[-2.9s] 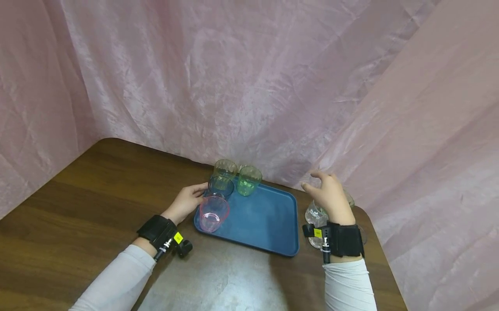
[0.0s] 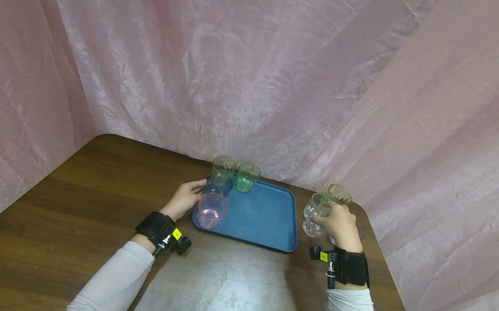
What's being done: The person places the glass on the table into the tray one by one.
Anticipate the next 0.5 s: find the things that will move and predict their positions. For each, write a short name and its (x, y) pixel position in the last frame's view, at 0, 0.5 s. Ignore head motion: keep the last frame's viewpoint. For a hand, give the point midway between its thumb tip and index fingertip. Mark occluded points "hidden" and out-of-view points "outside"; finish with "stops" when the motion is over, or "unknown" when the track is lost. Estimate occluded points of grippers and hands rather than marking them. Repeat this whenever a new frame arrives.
clear glass: (314, 225) (302, 208)
right hand: (315, 211) (301, 197)

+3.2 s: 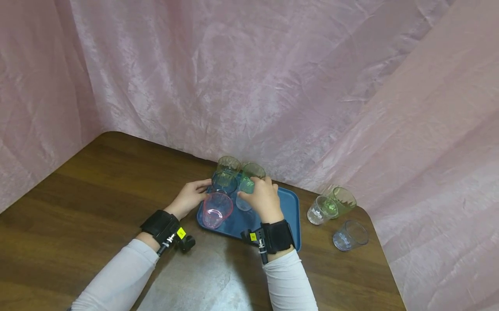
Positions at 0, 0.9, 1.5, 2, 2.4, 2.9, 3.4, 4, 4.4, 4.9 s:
right hand: (242, 185) (243, 186) (251, 183) (278, 181) (299, 183) (311, 190) (312, 193) (314, 202) (312, 200) (311, 199)

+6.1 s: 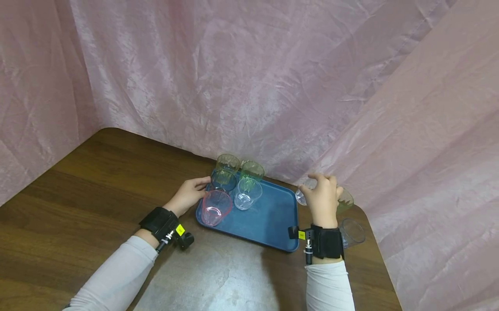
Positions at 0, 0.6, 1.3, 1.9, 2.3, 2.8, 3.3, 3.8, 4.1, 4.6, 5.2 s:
clear glass: (305, 194) (299, 184) (281, 190) (258, 200) (250, 207) (244, 214) (240, 218) stops
right hand: (301, 180) (294, 174) (275, 180) (249, 191) (242, 198) (235, 204) (230, 209) (228, 211) (228, 211) (228, 207) (228, 207)

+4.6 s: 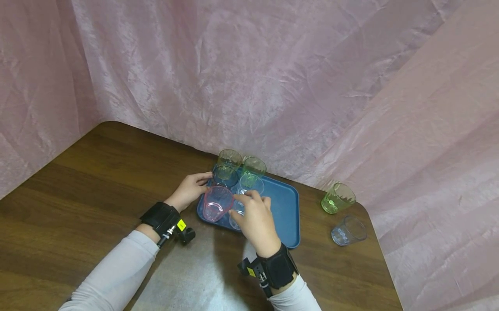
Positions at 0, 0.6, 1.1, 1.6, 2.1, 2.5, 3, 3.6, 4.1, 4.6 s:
right hand: (230, 204) (230, 203) (230, 203) (233, 201) (243, 198) (268, 190) (301, 191) (334, 202) (341, 214) (347, 218)

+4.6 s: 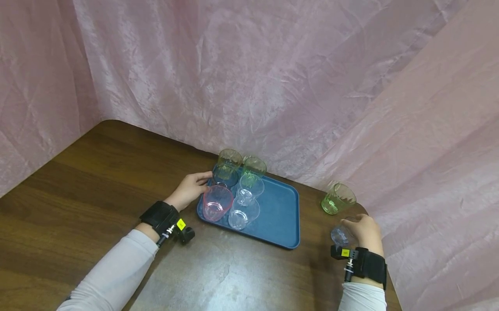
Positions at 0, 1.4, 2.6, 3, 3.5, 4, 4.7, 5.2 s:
pale blue-gray glass: (343, 232) (341, 232) (321, 201) (312, 191) (294, 183) (279, 178) (272, 179) (271, 179)
right hand: (347, 219) (342, 218) (322, 190) (313, 183) (295, 175) (279, 171) (271, 173) (270, 171)

